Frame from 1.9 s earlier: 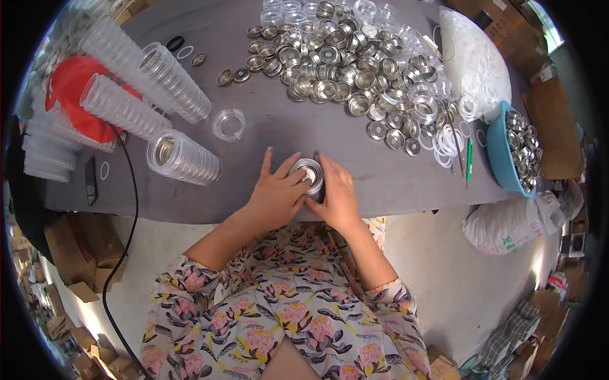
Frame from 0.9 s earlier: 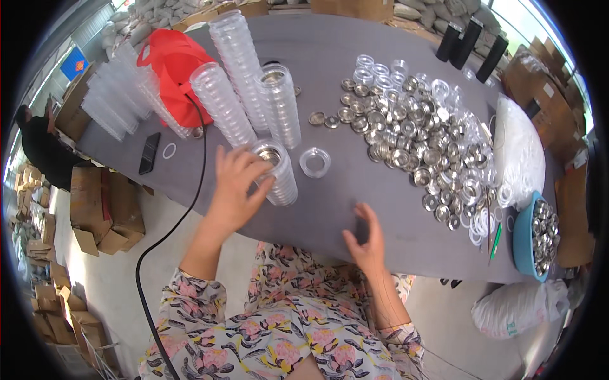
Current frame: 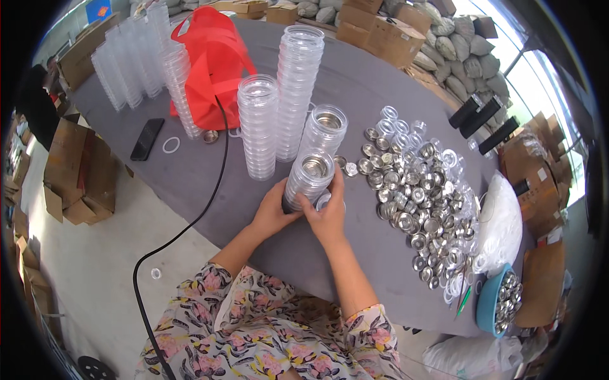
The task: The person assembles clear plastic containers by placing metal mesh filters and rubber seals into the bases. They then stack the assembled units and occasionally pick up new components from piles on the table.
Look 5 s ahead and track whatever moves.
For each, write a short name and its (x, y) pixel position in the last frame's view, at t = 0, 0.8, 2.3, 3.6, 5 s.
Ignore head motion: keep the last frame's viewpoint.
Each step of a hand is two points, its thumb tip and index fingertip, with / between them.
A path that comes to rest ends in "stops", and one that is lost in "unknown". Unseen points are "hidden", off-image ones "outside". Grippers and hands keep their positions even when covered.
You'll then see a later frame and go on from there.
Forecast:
stack of empty clear plastic lids: (259, 128) (251, 134) (412, 252) (407, 260) (407, 260)
clear plastic lid: (258, 90) (254, 96) (433, 243) (446, 248) hidden
round metal mesh filter: (340, 161) hidden hidden (441, 246) hidden
left hand: (302, 212)/(292, 177) (273, 178)/(254, 152) (343, 176)/(341, 172) (422, 261)/(433, 253) (421, 266)/(447, 248)
right hand: (299, 196)/(334, 165) (239, 128)/(228, 94) (394, 268)/(442, 252) (388, 270)/(415, 251) (439, 262)/(444, 250)

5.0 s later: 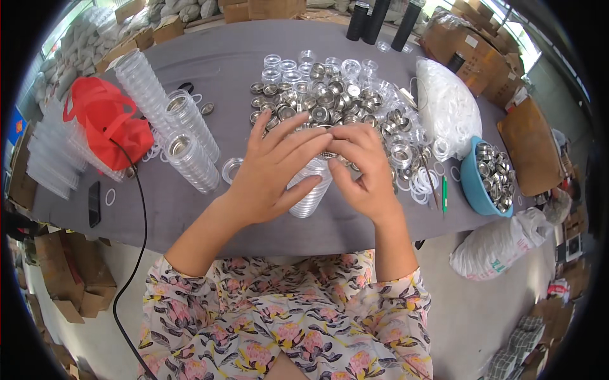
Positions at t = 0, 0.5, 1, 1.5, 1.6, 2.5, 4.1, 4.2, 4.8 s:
clear plastic lid: (317, 147) (316, 154) (250, 168) (256, 203) (257, 204) hidden hidden hidden hidden
round metal mesh filter: (325, 152) (317, 153) (250, 168) (255, 203) (256, 204) hidden hidden hidden hidden
clear plastic lid: hidden hidden (311, 157) (311, 157) (311, 157) (313, 159) (271, 207) stops
round metal mesh filter: hidden (377, 196) (377, 196) (377, 198) (378, 192) (317, 159) hidden hidden hidden
round metal mesh filter: hidden hidden hidden hidden hidden hidden (313, 150) (312, 152) (311, 167)
left hand: (314, 178)/(327, 143) (307, 177)/(313, 167) (246, 186)/(246, 173) (261, 222)/(261, 207) (258, 219)/(259, 199) (307, 182)/(316, 170) (304, 168)/(310, 148) (303, 168)/(311, 149) (307, 186)/(315, 170)
right hand: (335, 163)/(327, 148) (302, 188)/(328, 131) (301, 184)/(330, 137) (374, 203)/(379, 190) (374, 198)/(379, 184) (295, 193)/(323, 138) (303, 179)/(326, 142) (305, 179)/(331, 141) (293, 196)/(316, 148)

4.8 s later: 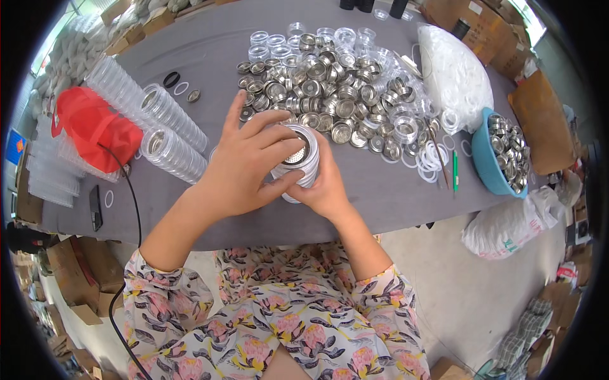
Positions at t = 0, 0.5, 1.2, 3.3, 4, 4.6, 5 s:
clear plastic lid: (294, 149) (295, 150) (254, 119) (242, 190) hidden hidden hidden
round metal mesh filter: (294, 150) (296, 150) (257, 115) (240, 189) hidden hidden hidden
clear plastic lid with metal filter: hidden hidden (295, 152) (239, 160) (237, 187) hidden hidden
round metal mesh filter: hidden hidden hidden (336, 150) (331, 156) (292, 164) (292, 161)
left hand: (291, 173)/(299, 153) (288, 173)/(296, 157) (240, 132)/(246, 125) (233, 180)/(234, 166) (241, 206)/(242, 187) (286, 183)/(300, 159) (282, 190)/(300, 172)
right hand: (280, 183)/(303, 127) (277, 182)/(303, 128) (275, 180)/(303, 130) (281, 188)/(301, 135) (330, 164)/(333, 156) (309, 174)/(312, 143) (285, 191)/(303, 140)

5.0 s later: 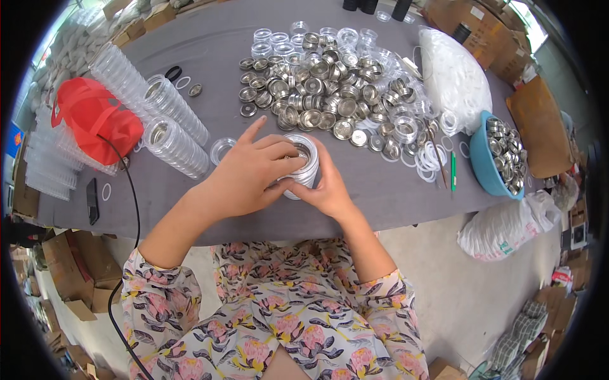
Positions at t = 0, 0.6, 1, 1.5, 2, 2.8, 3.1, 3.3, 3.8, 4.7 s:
clear plastic lid: (296, 155) (261, 129) (236, 178) (229, 178) (229, 178) hidden hidden hidden hidden hidden
round metal mesh filter: (296, 155) (264, 125) (235, 177) (230, 177) (230, 177) hidden hidden hidden hidden hidden
clear plastic lid: hidden (295, 159) (297, 159) (297, 159) (297, 158) (232, 170) (231, 175) (231, 175) (231, 175) hidden
round metal mesh filter: hidden hidden hidden (351, 138) (297, 160) (232, 170) (231, 174) (231, 174) (231, 174) hidden
round metal mesh filter: hidden hidden hidden hidden hidden (339, 134) (337, 133) (339, 135) (296, 163) (295, 157)
left hand: (284, 184)/(302, 166) (252, 146)/(255, 141) (235, 203)/(241, 188) (236, 197)/(240, 178) (285, 189)/(302, 162) (226, 198)/(234, 183) (232, 199)/(237, 176) (230, 196)/(235, 174) (288, 192)/(307, 163) (282, 171)/(292, 162)
right hand: (286, 186)/(305, 135) (280, 185)/(301, 139) (317, 157)/(332, 132) (342, 136)/(347, 127) (313, 180)/(321, 139) (283, 185)/(299, 144) (333, 144)/(338, 131) (338, 144)/(339, 136) (313, 174)/(312, 158) (281, 188)/(298, 148)

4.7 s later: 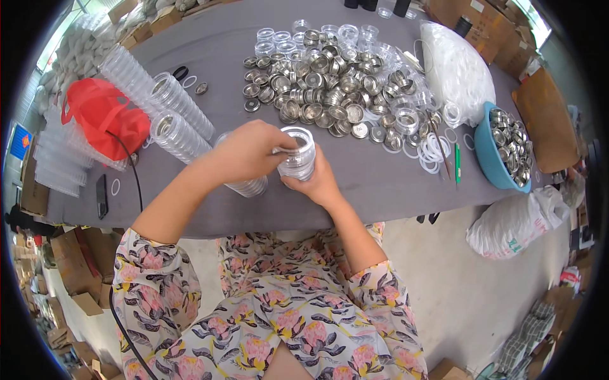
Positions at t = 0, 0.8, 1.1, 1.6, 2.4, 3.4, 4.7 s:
clear plastic lid: (295, 145) (228, 160) (228, 160) (228, 160) (228, 160) hidden hidden
round metal mesh filter: (294, 145) (228, 160) (228, 160) (228, 160) (228, 160) hidden hidden
clear plastic lid: hidden (291, 156) (291, 156) (295, 156) (293, 162) (223, 155) (222, 155)
round metal mesh filter: hidden (348, 130) (359, 133) (297, 154) (293, 162) (223, 155) (222, 156)
round metal mesh filter: hidden hidden (327, 166) (327, 166) (327, 166) (325, 171) (296, 161)
left hand: (281, 160)/(291, 151) (219, 186)/(229, 165) (216, 183)/(221, 162) (297, 190)/(306, 158) (294, 177)/(298, 170) (219, 180)/(226, 162) (301, 179)/(301, 171)
right hand: (283, 179)/(300, 140) (340, 133)/(349, 120) (356, 129)/(359, 122) (322, 146)/(314, 133) (287, 185)/(300, 144) (321, 184)/(325, 172) (289, 186)/(305, 147)

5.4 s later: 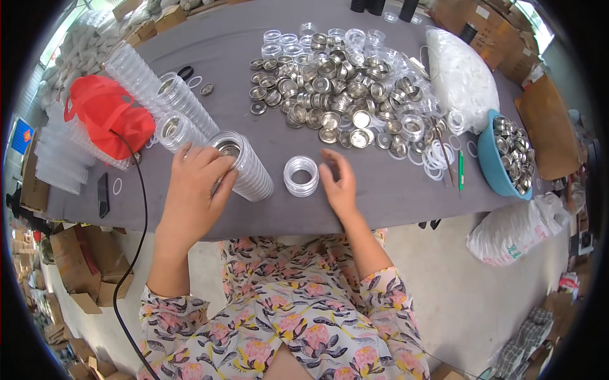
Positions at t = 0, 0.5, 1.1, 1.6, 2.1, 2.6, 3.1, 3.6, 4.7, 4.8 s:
clear plastic lid: (301, 172) (301, 172) (302, 174) (249, 143) (221, 149) (221, 149) (221, 149) (221, 149) hidden hidden
round metal mesh filter: (360, 139) (312, 159) (304, 174) (244, 142) (221, 148) (221, 149) (221, 149) (221, 149) hidden hidden
clear plastic lid: hidden hidden hidden (304, 174) (302, 174) (300, 172) (303, 177) (312, 176) (219, 144) (219, 144)
round metal mesh filter: hidden (372, 148) (372, 148) (372, 148) (374, 149) (302, 173) (304, 177) (312, 175) (219, 144) (219, 144)
round metal mesh filter: hidden hidden hidden hidden (329, 135) (329, 135) (329, 135) (329, 135) (304, 171) (301, 177)
left hand: (230, 178)/(231, 161) (287, 235)/(297, 210) (306, 193)/(308, 182) (250, 181)/(250, 155) (226, 165)/(226, 144) (306, 220)/(309, 185) (306, 194)/(310, 183) (314, 201)/(318, 184) (282, 237)/(290, 218) (304, 219)/(309, 191)
right hand: (317, 170)/(325, 152) (320, 177)/(317, 169) (305, 198)/(317, 158) (299, 194)/(317, 159) (363, 159)/(368, 146) (316, 187)/(306, 178) (313, 199)/(318, 162) (302, 196)/(314, 160) (312, 188)/(308, 179) (316, 193)/(311, 180)

